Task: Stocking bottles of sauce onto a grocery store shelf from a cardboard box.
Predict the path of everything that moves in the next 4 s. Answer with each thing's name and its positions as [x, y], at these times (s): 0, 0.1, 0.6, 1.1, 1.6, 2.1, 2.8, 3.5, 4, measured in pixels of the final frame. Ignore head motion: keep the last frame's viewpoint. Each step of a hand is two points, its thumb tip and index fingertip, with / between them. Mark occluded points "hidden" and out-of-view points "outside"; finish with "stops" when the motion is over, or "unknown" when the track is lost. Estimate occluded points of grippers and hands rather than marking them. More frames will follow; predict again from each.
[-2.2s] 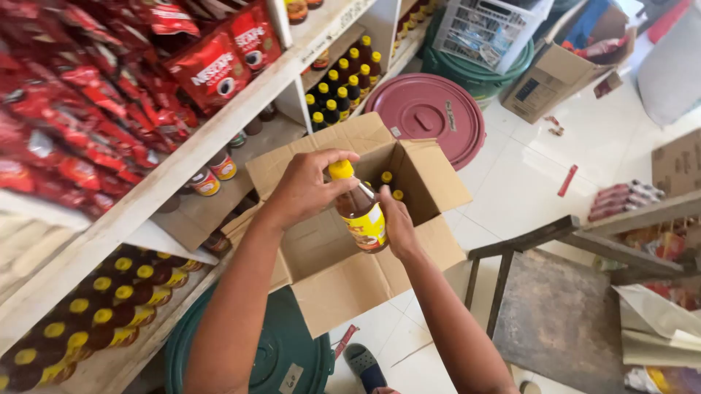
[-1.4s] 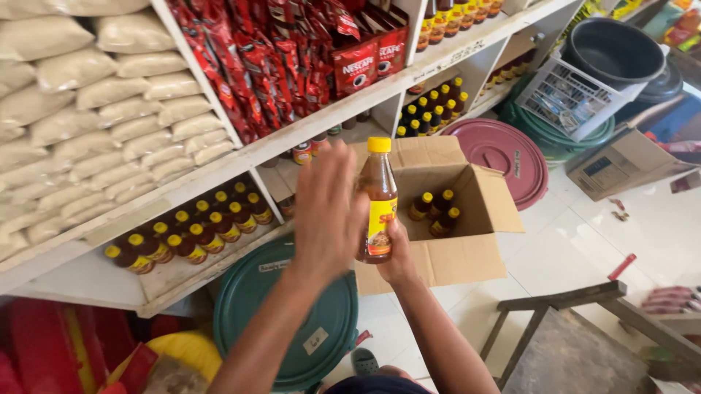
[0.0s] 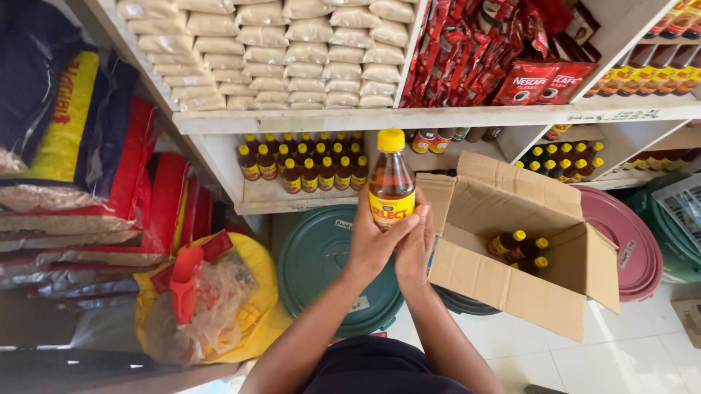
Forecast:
yellow-capped sauce bottle: [391, 184] [394, 188] [395, 191] [357, 132] [353, 107] [332, 164] [301, 212] [278, 196] [280, 187]
left hand: [413, 217]/[389, 182] [416, 224]/[392, 189] [390, 202]/[400, 185] [329, 122]/[370, 123] [340, 91]/[355, 85] [339, 193]/[323, 165] [309, 254]/[295, 241] [282, 207]/[267, 193] [283, 197]/[271, 182]
right hand: [428, 206]/[406, 185] [440, 210]/[412, 187] [447, 201]/[439, 194] [432, 166]/[426, 161] [390, 103]/[386, 91] [353, 186]/[348, 163] [316, 253]/[312, 238] [293, 216]/[286, 194] [285, 212]/[288, 191]

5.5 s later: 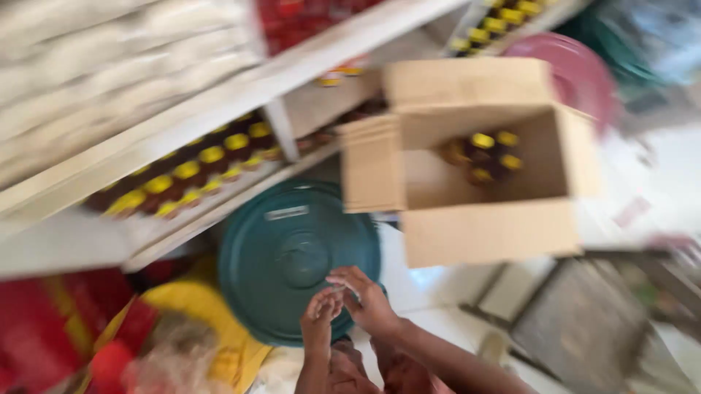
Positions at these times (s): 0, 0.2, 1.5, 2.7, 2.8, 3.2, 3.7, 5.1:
yellow-capped sauce bottle: [493, 171] [493, 171] [512, 158] [517, 174] [517, 187] [500, 244] [391, 324] [339, 322]
left hand: [331, 299]/[330, 290] [356, 286]/[356, 278] [461, 246]/[461, 236] [488, 184]/[510, 179] [495, 205]/[504, 177] [506, 331]/[480, 240] outside outside/[285, 382]
right hand: [349, 293]/[331, 277] [415, 268]/[406, 255] [532, 161]/[533, 147] [563, 258]/[594, 192] [573, 283]/[582, 204] [592, 351]/[522, 273] [486, 330]/[408, 311] outside/[348, 365]

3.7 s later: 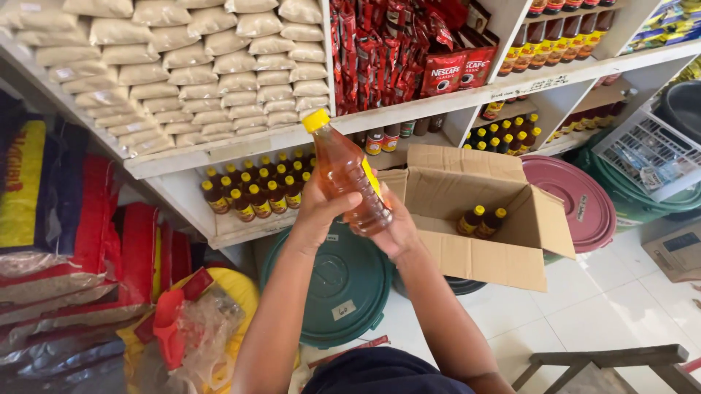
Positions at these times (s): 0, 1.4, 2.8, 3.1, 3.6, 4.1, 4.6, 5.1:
yellow-capped sauce bottle: [348, 175] [326, 180] [381, 216] [375, 214] [374, 223] [314, 229] [249, 225] [241, 250]
left hand: [358, 198]/[353, 156] [333, 209]/[307, 168] [401, 222]/[389, 188] [397, 220]/[384, 186] [376, 250]/[368, 214] [334, 247]/[315, 215] [270, 234]/[247, 218] [257, 254]/[239, 250]
right hand: [385, 185]/[357, 179] [321, 229]/[329, 194] [388, 260]/[391, 227] [384, 259]/[389, 225] [386, 259]/[383, 221] [340, 257]/[330, 222] [288, 246]/[281, 229] [265, 271]/[258, 253]

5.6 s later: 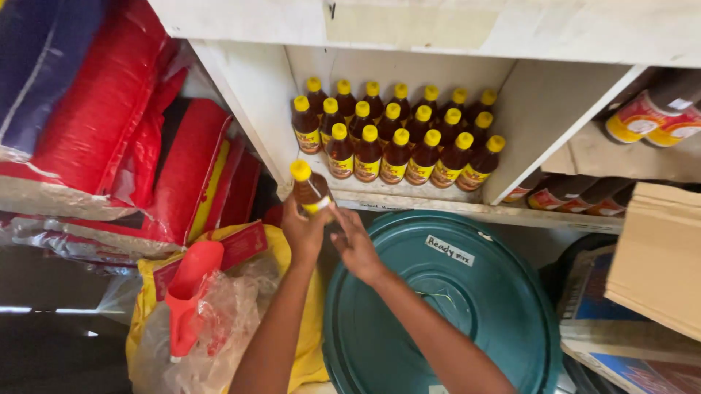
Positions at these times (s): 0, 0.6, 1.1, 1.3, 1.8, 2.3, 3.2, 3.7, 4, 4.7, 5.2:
yellow-capped sauce bottle: [311, 189] [314, 159] [313, 160] [313, 162] [313, 163] [315, 150] stops
left hand: [330, 203]/[307, 190] [329, 170]/[307, 155] [327, 171]/[303, 161] [327, 176]/[302, 162] [329, 175]/[302, 167] [325, 210]/[305, 195] outside/[613, 383] outside outside outside outside
right hand: [334, 238]/[331, 203] [324, 201]/[325, 175] [328, 195]/[322, 182] [326, 202]/[321, 183] [328, 205]/[321, 182] [340, 237]/[329, 221] outside outside outside outside unknown

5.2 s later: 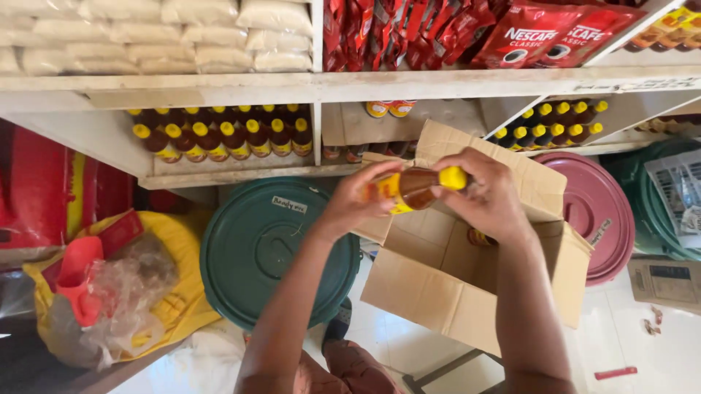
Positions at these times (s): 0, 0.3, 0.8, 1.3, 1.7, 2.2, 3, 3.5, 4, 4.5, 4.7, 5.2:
yellow-capped sauce bottle: [414, 187] [330, 198] [229, 220] [244, 214] [262, 219] [272, 243] [268, 255] [272, 254] [274, 224] [269, 227] [271, 230] [276, 227]
flat cardboard strip: hidden hidden hidden hidden hidden hidden hidden [194, 121] [246, 64] [236, 89] [240, 94] [250, 97]
left hand: [394, 206]/[399, 164] [327, 234]/[335, 180] [247, 244]/[238, 198] [264, 233]/[242, 201] [279, 235]/[259, 211] [228, 215]/[217, 212] [149, 197]/[146, 194] [141, 165]/[140, 162] [196, 100]/[193, 97] [188, 116]/[186, 119] [189, 117]/[189, 117] [201, 118]/[197, 117]
right hand: [439, 188]/[442, 167] [350, 189]/[344, 168] [260, 179]/[252, 169] [262, 217]/[260, 200] [262, 238]/[263, 212] [269, 255]/[270, 235] [266, 263]/[267, 244] [269, 262]/[269, 242] [268, 233]/[272, 214] [264, 238]/[272, 218] [267, 243]/[274, 221] [271, 240]/[278, 220]

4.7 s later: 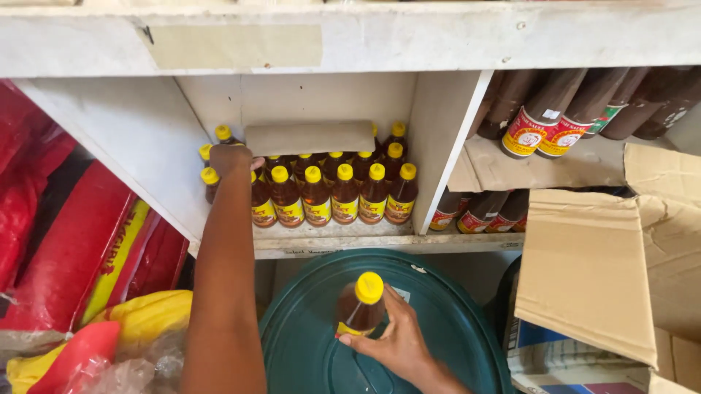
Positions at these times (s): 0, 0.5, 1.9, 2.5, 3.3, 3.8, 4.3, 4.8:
yellow-capped sauce bottle: [360, 308] [367, 305] [333, 293] [330, 244] [327, 258] [290, 235] [262, 163] [267, 133]
flat cardboard strip: [310, 138] [320, 144] [271, 75] stops
left hand: [245, 146]/[244, 148] [260, 153]/[255, 152] outside/[349, 276] [317, 353]/[227, 266] [342, 336]/[313, 231] [315, 269]/[280, 222] [282, 196]/[252, 158] [281, 135]/[258, 112]
right hand: [344, 340]/[359, 293] [350, 335]/[364, 294] [286, 383]/[313, 206] [260, 320]/[327, 229] [348, 267]/[331, 221] [333, 247]/[335, 238] [290, 195]/[287, 163] [293, 145]/[288, 119]

